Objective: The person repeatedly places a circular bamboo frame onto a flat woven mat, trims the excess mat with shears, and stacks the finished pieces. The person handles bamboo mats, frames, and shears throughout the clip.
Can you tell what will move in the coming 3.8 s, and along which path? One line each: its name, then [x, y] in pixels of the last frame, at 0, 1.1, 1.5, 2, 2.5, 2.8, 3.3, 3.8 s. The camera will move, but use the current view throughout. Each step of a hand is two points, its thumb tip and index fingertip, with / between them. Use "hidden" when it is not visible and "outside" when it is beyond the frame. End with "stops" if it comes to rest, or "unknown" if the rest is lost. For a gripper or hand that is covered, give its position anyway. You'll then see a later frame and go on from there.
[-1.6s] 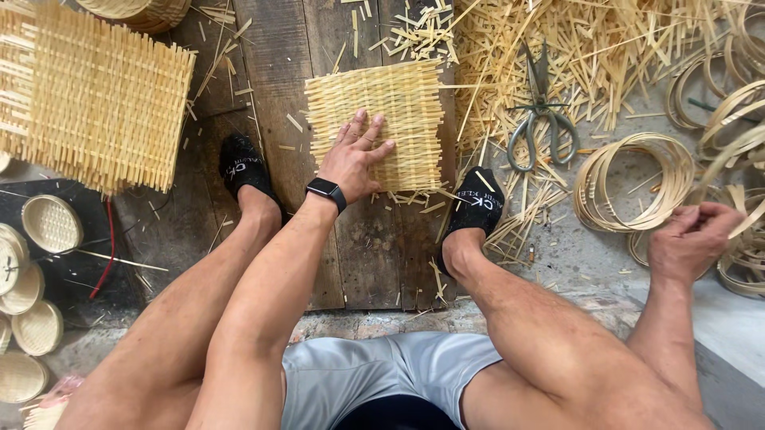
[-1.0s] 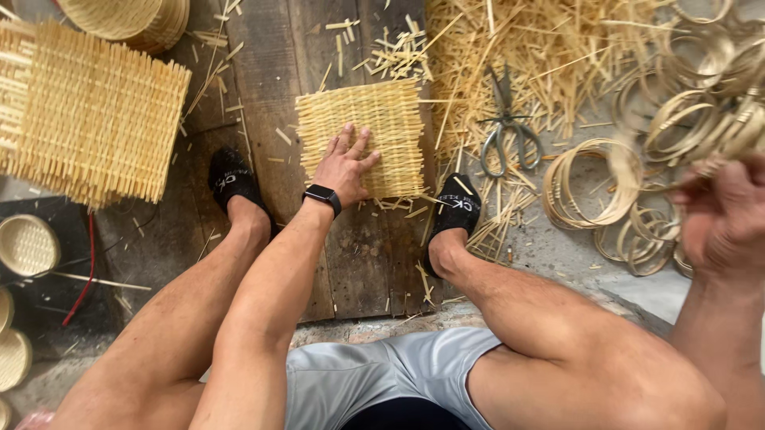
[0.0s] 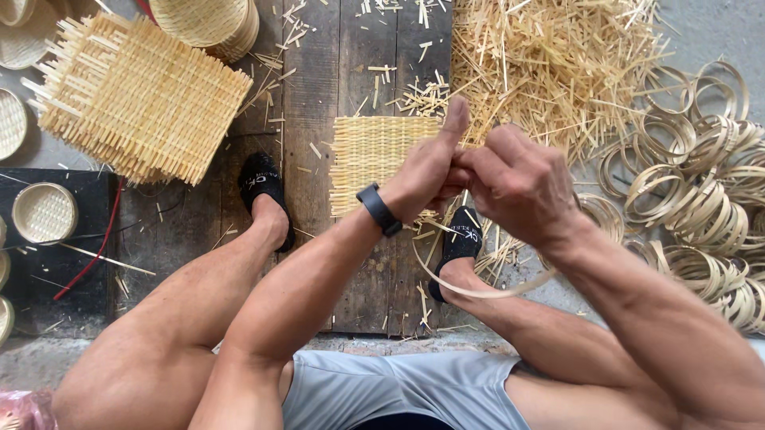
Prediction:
woven bamboo mat: [380, 162] [380, 162] [380, 162] [380, 162] [380, 162] [380, 162] [380, 162] [411, 148]
circular bamboo frame: [484, 227] [455, 174] [406, 163] [389, 169] [390, 170] [391, 172] [394, 170] [408, 163]
left hand: [452, 101]/[444, 172] [407, 111]/[408, 135] [361, 139]/[358, 133] [348, 165]/[346, 157] [347, 168]/[343, 163] [349, 171]/[344, 164] [351, 168]/[347, 160] [397, 131]/[399, 128]
right hand: [467, 164]/[468, 159] [533, 125]/[507, 153] [455, 155]/[456, 151] [432, 166]/[432, 159] [433, 164]/[434, 160] [432, 166]/[434, 162] [432, 162]/[437, 157] [381, 212]/[375, 158]

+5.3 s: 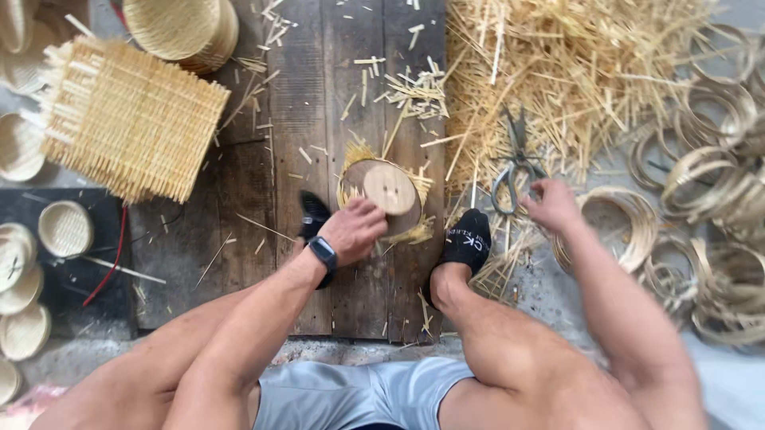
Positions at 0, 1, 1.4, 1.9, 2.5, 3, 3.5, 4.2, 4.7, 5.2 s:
woven bamboo mat: [382, 201] [402, 172] [406, 177] [407, 183] [407, 187] [408, 186] [404, 187] stops
circular bamboo frame: [380, 199] [402, 177] [405, 181] [407, 184] [407, 187] [408, 186] [404, 187] stops
metal shears: [520, 161] [485, 191] [472, 182] [477, 175] [469, 176] [467, 176] [469, 178] [460, 172] [458, 173] [463, 178]
round wooden mold: [385, 195] [402, 177] [405, 181] [408, 184] [410, 186] [410, 186] [406, 187] [410, 188] [408, 192] [404, 192]
left hand: [372, 232]/[377, 229] [429, 208]/[392, 152] [424, 203]/[404, 154] [416, 213]/[421, 160] [430, 209]/[411, 154] [420, 219]/[427, 160] [429, 215]/[413, 152] [416, 226]/[432, 173] [395, 233]/[435, 196] [415, 226]/[425, 177]
right hand: [518, 196]/[534, 180] [479, 212]/[508, 199] [489, 187]/[502, 188] [489, 186]/[507, 181] [490, 188]/[500, 180] [489, 185]/[501, 181] [485, 186]/[501, 186] [475, 182]/[497, 178] [477, 187]/[493, 181] [483, 184]/[498, 184]

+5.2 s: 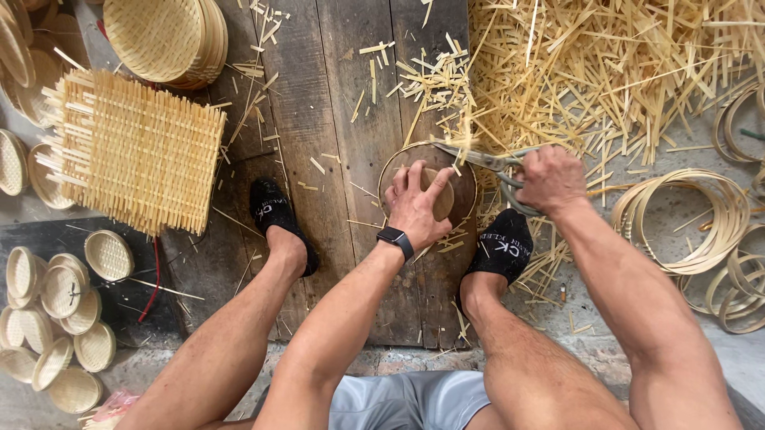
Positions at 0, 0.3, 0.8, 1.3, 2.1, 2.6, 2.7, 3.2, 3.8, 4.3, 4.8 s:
woven bamboo mat: [428, 189] [431, 193] [431, 197] [431, 199] [439, 200] [439, 199] [441, 191] [439, 185] [451, 169] [394, 212] hidden
circular bamboo frame: [428, 189] [431, 193] [431, 197] [431, 199] [439, 200] [439, 199] [441, 191] [439, 185] [454, 171] [394, 212] hidden
metal shears: [496, 164] [493, 162] [493, 165] [563, 136] stops
round wooden mold: [428, 190] [431, 193] [431, 199] [430, 203] [436, 203] [436, 198] [437, 187] [437, 185] [470, 185] [515, 194] [484, 182]
left hand: [442, 227]/[451, 172] [433, 237]/[461, 189] [414, 241]/[462, 208] [409, 158]/[401, 156] [385, 171]/[386, 178] [397, 185]/[394, 180] [396, 187]/[399, 188] [426, 220]/[420, 216] [436, 197]/[433, 169] [355, 211]/[358, 220] [454, 157]/[459, 178]
right hand: [521, 167]/[539, 166] [514, 178]/[541, 161] [508, 178]/[537, 165] [548, 176]/[582, 152] [478, 206]/[483, 196] [481, 201]/[481, 192] [484, 199]/[480, 191] [474, 204]/[473, 204] [455, 204]/[467, 172] [544, 212]/[521, 179] [515, 192]/[487, 179]

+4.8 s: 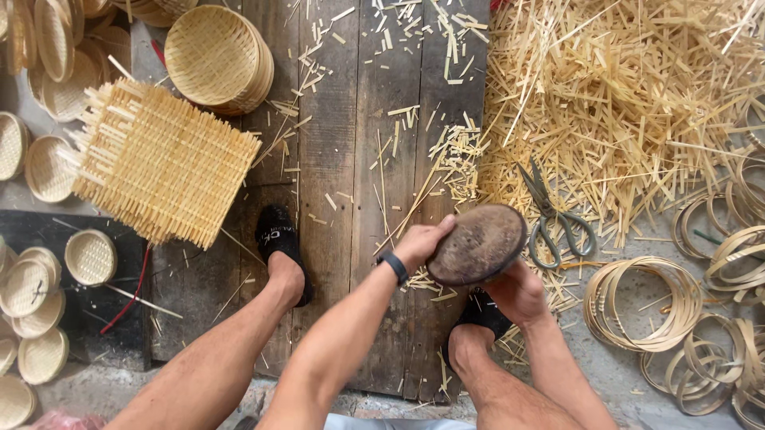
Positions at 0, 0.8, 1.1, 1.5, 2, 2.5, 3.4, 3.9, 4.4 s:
round wooden mold: [477, 245] [426, 212] [426, 212] hidden hidden hidden hidden hidden hidden
woven bamboo mat: [164, 164] [158, 149] [124, 148] [429, 227] [426, 222] stops
circular bamboo frame: hidden hidden hidden hidden hidden [647, 314] [607, 339] [475, 377] [436, 201]
left hand: [454, 219]/[454, 238] [238, 191]/[200, 160] [169, 158]/[154, 134] [426, 293]/[438, 264] [380, 221]/[373, 216] [345, 208]/[335, 202] [530, 300]/[548, 280] [433, 219]/[429, 285] [347, 174]/[382, 188]
right hand: [508, 258]/[483, 242] [471, 248]/[464, 244] [476, 243]/[468, 241] [469, 231]/[472, 227] [463, 228]/[474, 220] [611, 312]/[634, 310] [594, 354]/[635, 323] [450, 296]/[444, 288] [548, 197]/[518, 203]

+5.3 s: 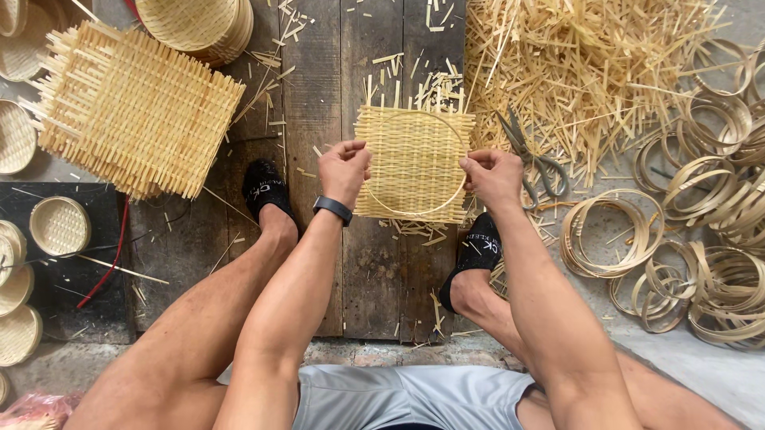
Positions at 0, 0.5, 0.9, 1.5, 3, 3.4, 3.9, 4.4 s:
metal shears: [530, 158] [530, 158] [530, 158] [530, 158] [530, 158] [530, 158] [523, 169] [514, 182]
round wooden mold: hidden hidden hidden hidden hidden hidden [405, 185] [409, 167]
woven bamboo mat: [412, 165] [412, 165] [412, 165] [412, 165] [405, 191] [424, 180] [417, 185] [418, 162]
circular bamboo frame: [415, 162] [410, 172] [408, 171] [406, 176] [392, 197] [408, 175] [405, 185] [409, 168]
left hand: [370, 148]/[366, 141] [366, 165]/[361, 158] [365, 166]/[358, 160] [366, 169]/[359, 163] [387, 140]/[384, 145] [411, 160]/[407, 132] [384, 219]/[390, 207] [431, 191]/[418, 146]
right hand: [462, 161]/[466, 157] [455, 169]/[460, 164] [454, 166]/[458, 163] [450, 171]/[457, 166] [415, 133]/[414, 147] [527, 137]/[525, 147] [529, 202]/[536, 197] [511, 208]/[518, 199]

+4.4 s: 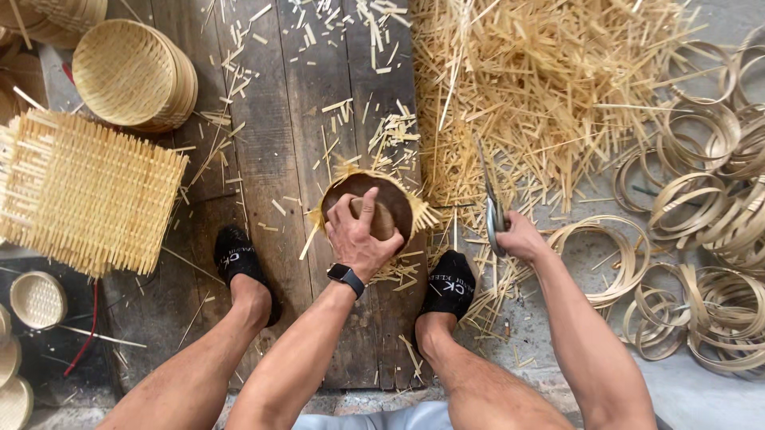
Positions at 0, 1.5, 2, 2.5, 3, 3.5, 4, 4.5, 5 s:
metal shears: [493, 205] [450, 205] [451, 205] [452, 204] [453, 201] [449, 201] [445, 202] [440, 200] [436, 201]
round wooden mold: [368, 213] [384, 219] [386, 224] stops
woven bamboo mat: [371, 213] [384, 222] stops
circular bamboo frame: [368, 214] [384, 219] [385, 224] stops
left hand: [396, 234]/[374, 191] [400, 254]/[400, 199] [389, 262]/[406, 203] [392, 252]/[393, 201] [403, 248]/[377, 193] [407, 245]/[391, 196] [390, 257]/[407, 211] [402, 249]/[391, 195] [401, 253]/[402, 203]
right hand: [487, 238]/[495, 226] [465, 215]/[480, 213] [475, 208]/[482, 211] [475, 208]/[486, 208] [467, 210]/[486, 204] [460, 214]/[483, 207] [453, 213]/[477, 205] [461, 212]/[473, 201] [454, 210]/[468, 202]

